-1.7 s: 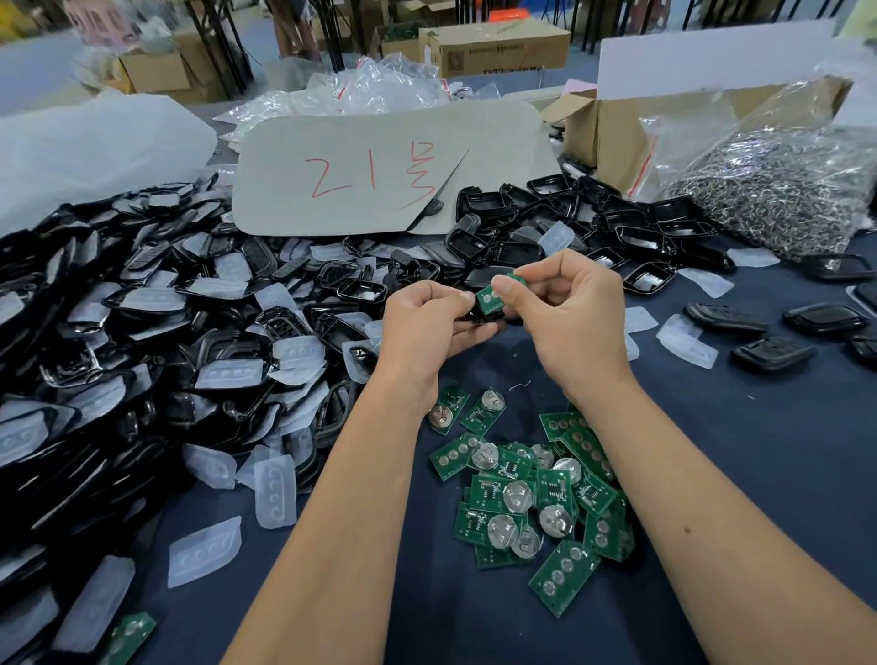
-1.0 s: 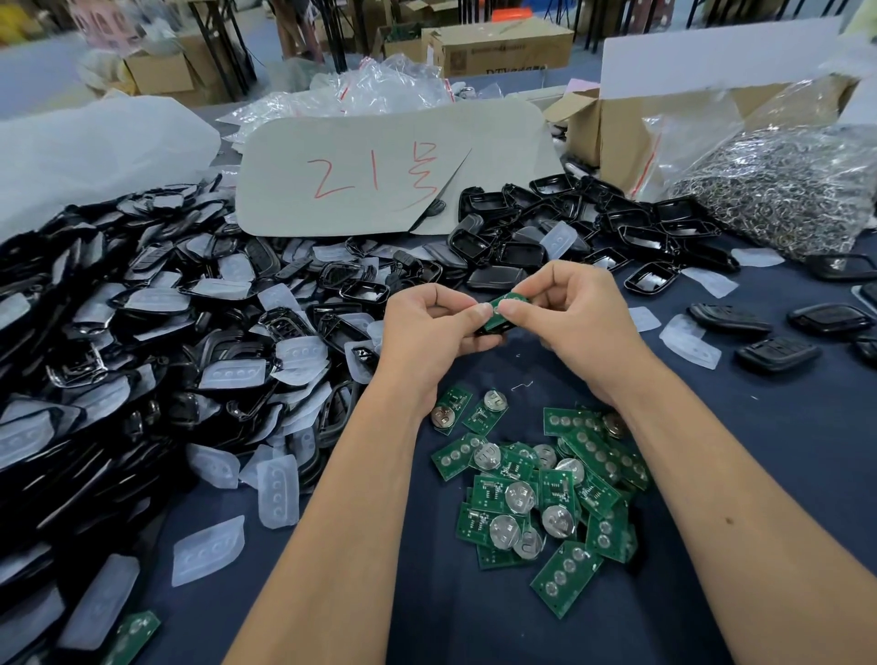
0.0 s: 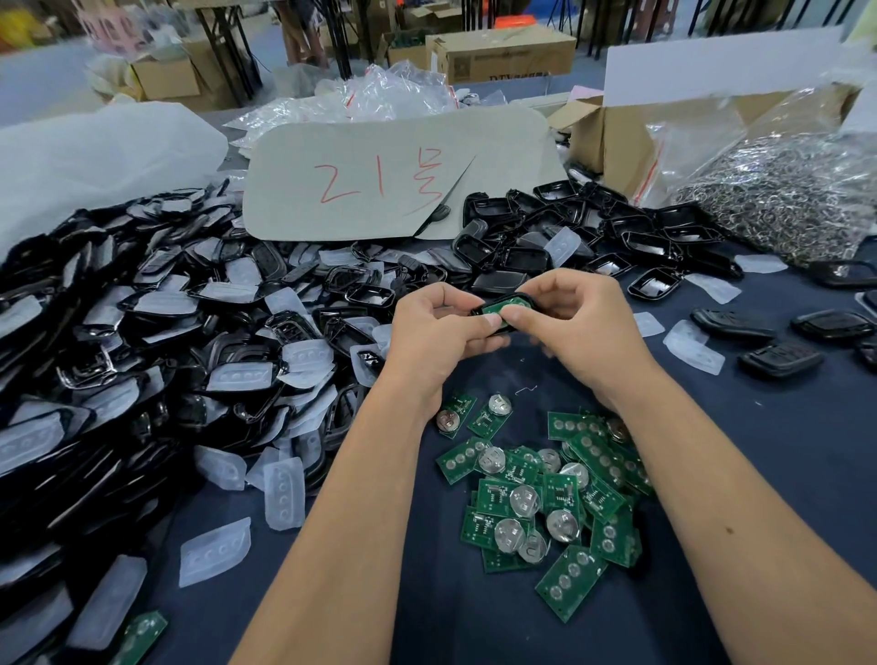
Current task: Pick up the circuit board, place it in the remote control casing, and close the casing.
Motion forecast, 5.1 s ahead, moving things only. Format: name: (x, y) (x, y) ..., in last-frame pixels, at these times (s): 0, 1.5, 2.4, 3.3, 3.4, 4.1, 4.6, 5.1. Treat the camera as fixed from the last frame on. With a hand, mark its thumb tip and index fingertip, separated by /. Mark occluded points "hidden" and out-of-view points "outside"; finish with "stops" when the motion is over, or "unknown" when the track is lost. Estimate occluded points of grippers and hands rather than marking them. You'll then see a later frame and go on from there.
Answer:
green circuit board: (502, 308) (504, 308) (501, 312) (223, 282) (217, 287) (370, 284) (507, 342) (514, 359)
black remote casing base: (488, 314) (491, 314) (489, 313) (232, 276) (225, 282) (372, 282) (509, 347) (514, 364)
black remote cover with button pad: (241, 377) (241, 377) (241, 377) (241, 377) (236, 379) (450, 278) (531, 311) (531, 316)
left hand: (495, 327)/(478, 314) (495, 322)/(474, 317) (491, 329)/(471, 320) (220, 259)/(233, 232) (206, 263)/(227, 239) (374, 252)/(370, 242) (484, 306)/(505, 295) (520, 321)/(510, 315)
right hand: (504, 310)/(518, 302) (507, 306)/(518, 300) (502, 307)/(529, 295) (244, 378)/(254, 352) (243, 383)/(248, 367) (466, 262)/(449, 256) (544, 292)/(523, 293) (539, 289)/(550, 274)

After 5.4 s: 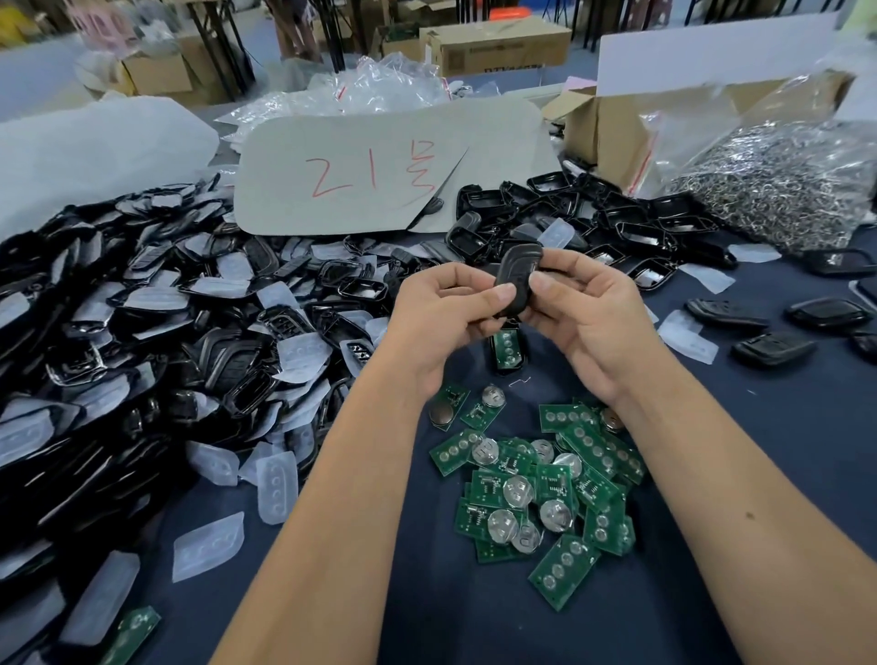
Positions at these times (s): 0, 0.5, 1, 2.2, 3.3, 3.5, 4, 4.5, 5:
green circuit board: (507, 348) (507, 348) (507, 348) (509, 349) (477, 288) (479, 286) hidden hidden hidden
black remote casing base: (507, 352) (507, 352) (507, 352) (506, 352) (477, 291) (479, 289) (507, 291) (513, 292) (512, 315)
black remote cover with button pad: (517, 278) (512, 286) (524, 286) (551, 270) (519, 287) (519, 287) (516, 287) (522, 285) (515, 310)
left hand: (511, 298)/(494, 295) (501, 288)/(501, 283) (514, 292)/(520, 288) (516, 346)/(496, 323) (470, 306)/(464, 290) (473, 300)/(471, 290) (506, 296)/(512, 283) (523, 312)/(531, 290) (502, 320)/(513, 310)
right hand: (532, 278)/(531, 261) (531, 290)/(527, 271) (544, 286)/(541, 259) (566, 262)/(551, 253) (537, 280)/(516, 265) (534, 280)/(517, 265) (520, 282)/(521, 267) (518, 275)/(525, 272) (530, 292)/(511, 279)

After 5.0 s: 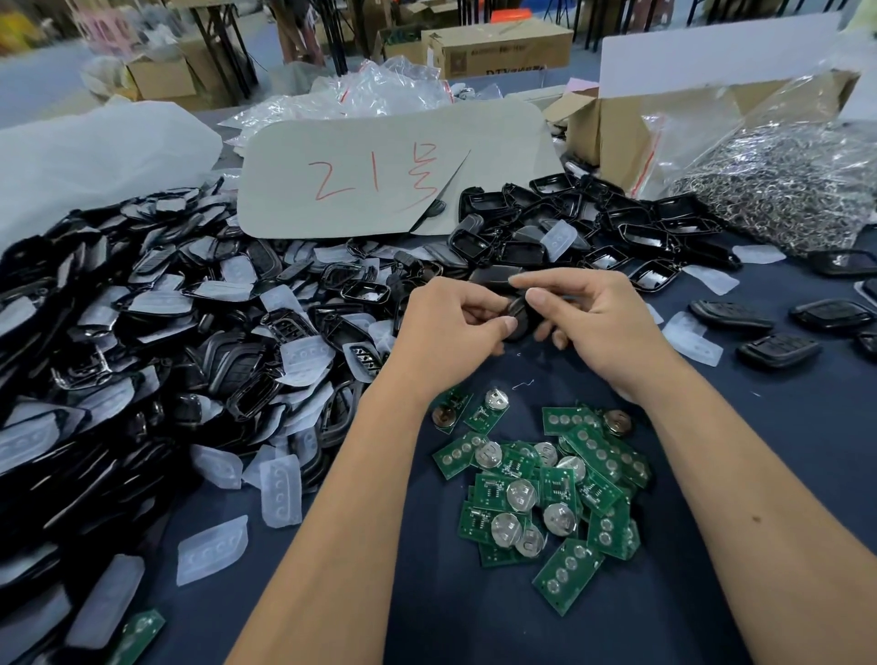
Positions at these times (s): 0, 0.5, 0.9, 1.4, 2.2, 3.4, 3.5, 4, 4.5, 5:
black remote casing base: (515, 318) (522, 303) (513, 299) (504, 294) (508, 293) (510, 295) (510, 295) (513, 312) (513, 304) (495, 290)
black remote cover with button pad: (518, 313) (522, 299) (513, 294) (504, 288) (508, 287) (512, 288) (512, 288) (513, 309) (513, 300) (493, 281)
left hand: (505, 323)/(517, 313) (522, 335)/(521, 294) (516, 320)/(515, 293) (501, 302)/(505, 281) (496, 295)/(496, 274) (503, 306)/(497, 289) (503, 307)/(497, 290) (501, 329)/(506, 284) (502, 323)/(504, 288) (503, 310)/(489, 283)
right hand: (533, 295)/(514, 282) (541, 281)/(533, 280) (521, 310)/(516, 282) (515, 309)/(511, 275) (531, 283)/(520, 272) (523, 299)/(525, 274) (521, 303)/(526, 278) (505, 328)/(510, 304) (505, 316)/(507, 293) (535, 265)/(523, 308)

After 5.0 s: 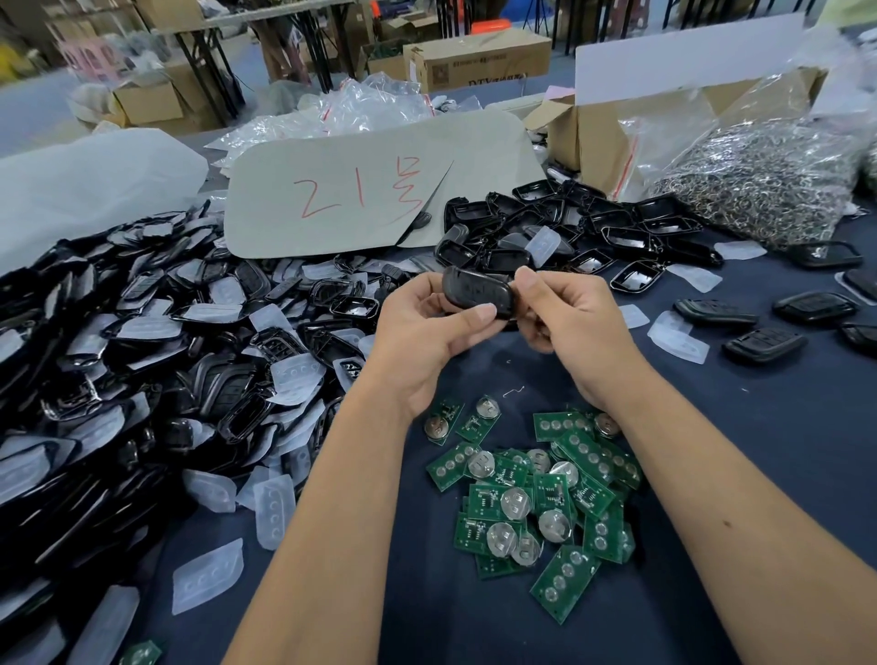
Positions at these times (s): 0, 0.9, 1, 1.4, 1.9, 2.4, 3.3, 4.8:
black remote casing base: (480, 299) (492, 306) (502, 312) (606, 313) (680, 305) (761, 296) stops
black remote cover with button pad: (478, 291) (491, 299) (502, 306) (606, 309) (680, 301) (761, 291) stops
green circuit board: (478, 418) (478, 418) (478, 418) (478, 418) (478, 418) hidden hidden (526, 297)
black remote casing base: hidden hidden hidden (456, 331) (456, 331) (456, 331) hidden (497, 308)
left hand: (490, 319)/(474, 292) (498, 325)/(484, 304) (494, 312)/(475, 291) (577, 313)/(580, 315) (635, 304)/(659, 287) (580, 316)/(603, 288) (527, 317)/(551, 297) (484, 314)/(483, 298)
right hand: (518, 272)/(510, 316) (508, 278)/(530, 330) (516, 278)/(533, 325) (611, 266)/(611, 284) (758, 254)/(732, 234) (622, 309)/(604, 288) (603, 270)/(619, 244) (543, 287)/(535, 287)

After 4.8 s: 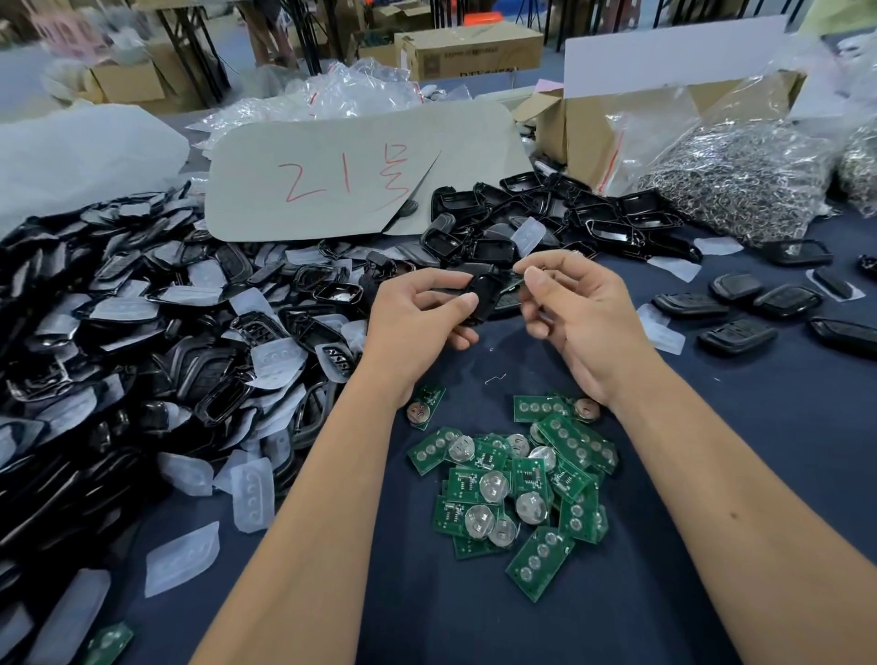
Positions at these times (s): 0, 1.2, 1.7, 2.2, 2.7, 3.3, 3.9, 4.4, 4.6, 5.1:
green circuit board: (510, 285) (496, 294) (497, 296) (493, 303) (498, 293) (495, 307) (472, 293) (260, 259) (233, 266) (240, 265)
black remote casing base: (481, 296) (476, 308) (486, 310) (484, 318) (486, 306) (489, 314) (472, 286) (255, 259) (233, 269) (237, 268)
left hand: (468, 301)/(467, 286) (468, 295)/(480, 294) (477, 299)/(477, 298) (480, 305)/(479, 304) (471, 288)/(477, 293) (488, 305)/(481, 298) (469, 291)/(467, 278) (233, 257)/(231, 249) (209, 265)/(204, 259) (216, 264)/(216, 258)
right hand: (527, 276)/(519, 275) (505, 286)/(511, 286) (505, 287)/(515, 288) (505, 293)/(516, 300) (515, 285)/(519, 292) (505, 293)/(517, 304) (483, 290)/(489, 291) (308, 244)/(310, 241) (326, 257)/(314, 250) (350, 244)/(332, 243)

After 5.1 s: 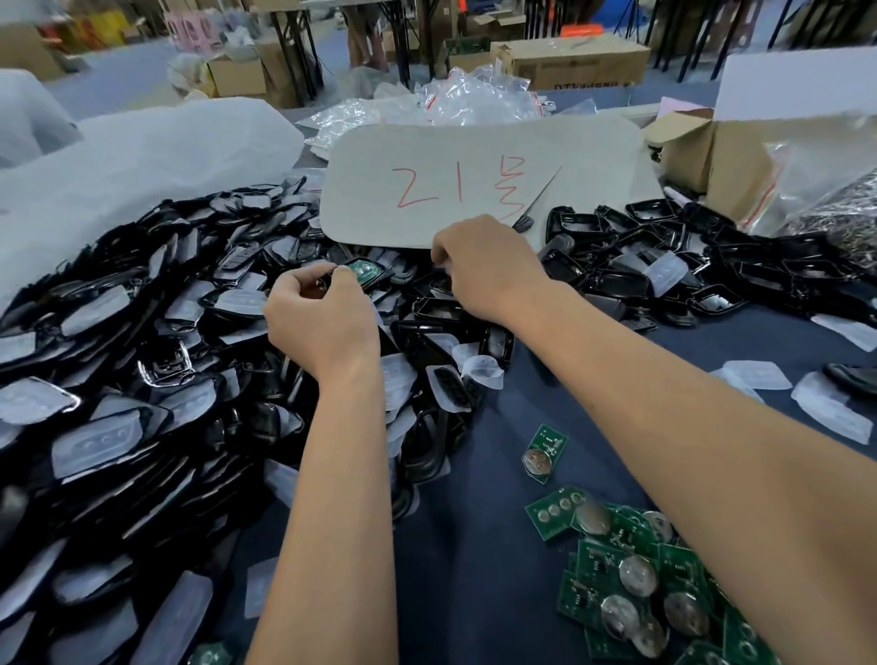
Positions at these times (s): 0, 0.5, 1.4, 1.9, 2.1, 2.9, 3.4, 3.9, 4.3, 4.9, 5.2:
green circuit board: (362, 271) (348, 269) (323, 267) (327, 267) (329, 266) (491, 280) (634, 444) (633, 430) stops
black remote casing base: (358, 274) (343, 272) (323, 266) (330, 264) (332, 264) (486, 280) (635, 435) stops
black remote cover with button pad: (643, 346) (643, 346) (643, 346) (643, 346) (643, 346) (666, 329) (680, 318) (658, 337) (661, 328) (676, 332) (667, 324)
left hand: (340, 268)/(338, 262) (327, 271)/(326, 267) (301, 272)/(297, 267) (304, 271)/(301, 267) (306, 271)/(302, 265) (474, 268)/(478, 264) (645, 423)/(622, 396) (633, 346)/(636, 343) (639, 336)/(644, 333) (654, 339)/(668, 347) (649, 325)/(653, 337)
right hand: (465, 259)/(444, 255) (422, 260)/(411, 250) (396, 267)/(378, 260) (437, 264)/(409, 264) (445, 264)/(409, 260) (561, 346)/(540, 334) (693, 330)/(680, 355) (681, 340)/(658, 360) (684, 336)/(692, 303) (710, 337)/(714, 314) (701, 329)/(711, 305)

